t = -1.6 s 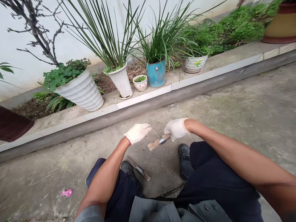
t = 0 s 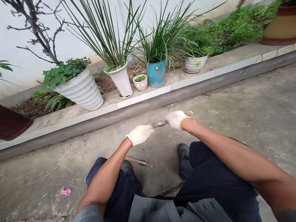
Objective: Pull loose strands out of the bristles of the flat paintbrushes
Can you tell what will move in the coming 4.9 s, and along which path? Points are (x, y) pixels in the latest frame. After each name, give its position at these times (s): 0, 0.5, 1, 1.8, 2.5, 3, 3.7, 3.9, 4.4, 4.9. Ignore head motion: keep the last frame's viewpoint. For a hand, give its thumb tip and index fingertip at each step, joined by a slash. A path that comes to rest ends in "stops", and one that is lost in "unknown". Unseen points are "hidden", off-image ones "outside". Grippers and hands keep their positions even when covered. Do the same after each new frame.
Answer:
flat wooden paintbrush with metal band: (164, 122) (156, 115) (161, 139) (163, 128) (164, 114) (160, 128) (163, 136) (158, 117) (163, 131) (159, 109)
flat wooden paintbrush with metal band: (139, 162) (140, 161) (139, 167) (137, 169) (138, 168) (138, 170) (139, 166) (139, 165) (140, 165) (141, 162)
right hand: (172, 124)/(169, 124) (158, 121)/(160, 121) (173, 139)/(170, 138) (172, 129)/(169, 129) (170, 117)/(168, 117) (167, 134)/(168, 131) (172, 140)/(172, 137) (161, 124)/(164, 123) (173, 132)/(171, 131) (161, 117)/(163, 118)

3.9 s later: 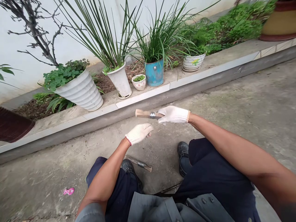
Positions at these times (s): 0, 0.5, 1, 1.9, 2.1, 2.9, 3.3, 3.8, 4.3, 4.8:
flat wooden paintbrush with metal band: (156, 115) (162, 130) (157, 108) (156, 110) (160, 113) (157, 114) (161, 141) (154, 111) (161, 141) (156, 113)
left hand: (152, 128)/(151, 136) (148, 127)/(147, 133) (153, 127)/(150, 135) (152, 129)/(150, 135) (153, 132)/(153, 137) (154, 132)/(153, 138) (154, 134)/(152, 138) (155, 130)/(156, 135) (151, 129)/(149, 134) (156, 133)/(156, 137)
right hand: (160, 122)/(162, 122) (172, 130)/(170, 130) (159, 115)/(161, 116) (160, 116)/(162, 116) (166, 116)/(165, 116) (161, 116)/(162, 117) (173, 143)/(173, 141) (158, 117)/(160, 117) (171, 142)/(171, 139) (162, 116)/(163, 116)

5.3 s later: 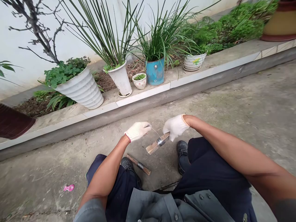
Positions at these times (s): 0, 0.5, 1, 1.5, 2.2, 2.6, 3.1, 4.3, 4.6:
flat wooden paintbrush with metal band: (160, 141) (160, 109) (156, 128) (165, 124) (161, 113) (161, 139) (163, 117) (159, 126) (157, 109)
right hand: (173, 142)/(173, 139) (166, 112)/(165, 112) (164, 133)/(164, 131) (173, 125)/(171, 124) (167, 116)/(167, 116) (172, 141)/(173, 138) (170, 119)/(170, 119) (167, 132)/(167, 130) (161, 114)/(163, 113)

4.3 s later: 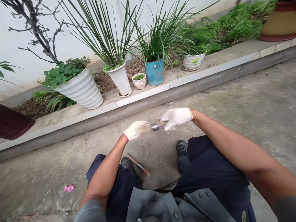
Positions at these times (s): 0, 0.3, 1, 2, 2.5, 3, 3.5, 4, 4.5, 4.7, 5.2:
flat wooden paintbrush with metal band: (158, 126) (156, 109) (160, 136) (156, 123) (148, 136) (147, 125) (146, 115) (147, 133) (150, 104) (156, 117) (152, 112)
flat wooden paintbrush with metal band: (138, 165) (138, 163) (137, 165) (140, 165) (135, 183) (133, 184) (135, 184) (132, 177) (128, 167) stops
left hand: (149, 127)/(148, 131) (150, 127)/(148, 132) (148, 127)/(147, 133) (146, 129)/(144, 135) (146, 144)/(147, 147) (145, 145)/(144, 150) (146, 141)/(146, 144) (141, 128)/(139, 132) (144, 119)/(146, 122) (146, 121)/(145, 126) (151, 120)/(150, 125)
right hand: (166, 131)/(166, 129) (160, 114)/(163, 113) (171, 138)/(171, 136) (163, 124)/(162, 123) (152, 146)/(159, 141) unknown

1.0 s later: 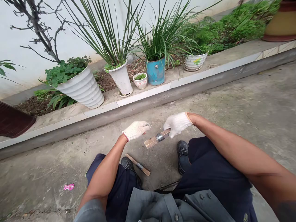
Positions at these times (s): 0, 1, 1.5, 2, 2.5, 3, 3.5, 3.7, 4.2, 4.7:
flat wooden paintbrush with metal band: (161, 136) (157, 123) (149, 136) (148, 125) (148, 115) (148, 133) (151, 104) (157, 117) (153, 112) (160, 136)
flat wooden paintbrush with metal band: (138, 165) (141, 165) (136, 183) (134, 183) (136, 184) (132, 176) (129, 167) (128, 165) (130, 166) (131, 167)
left hand: (149, 127)/(148, 133) (147, 129)/(144, 135) (147, 144)/(148, 147) (146, 145)/(144, 150) (146, 141)/(147, 144) (142, 128)/(140, 131) (145, 119)/(147, 122) (147, 121)/(145, 126) (152, 120)/(151, 125) (153, 130)/(150, 133)
right hand: (172, 138)/(172, 136) (164, 124)/(163, 123) (153, 146)/(160, 141) unknown

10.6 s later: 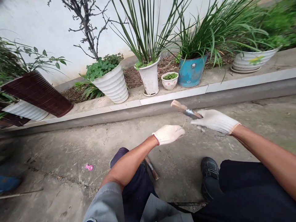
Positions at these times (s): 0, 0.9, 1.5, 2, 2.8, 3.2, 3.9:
flat wooden paintbrush with metal band: (192, 114) (189, 118) (186, 141) (189, 121) (190, 116) (185, 144) (192, 128)
flat wooden paintbrush with metal band: (151, 167) (155, 163) (155, 163) (159, 160) (157, 159) (156, 158) (157, 160)
left hand: (185, 132)/(179, 139) (183, 134)/(178, 140) (179, 131)/(174, 136) (180, 131)/(175, 137) (180, 133)/(176, 139) (177, 132)/(173, 137) (177, 130)/(175, 134)
right hand: (191, 123)/(197, 123) (191, 127)/(195, 127) (198, 149)/(196, 146) (197, 128)/(195, 125) (196, 123)/(196, 122) (197, 150)/(197, 146) (203, 133)/(201, 132)

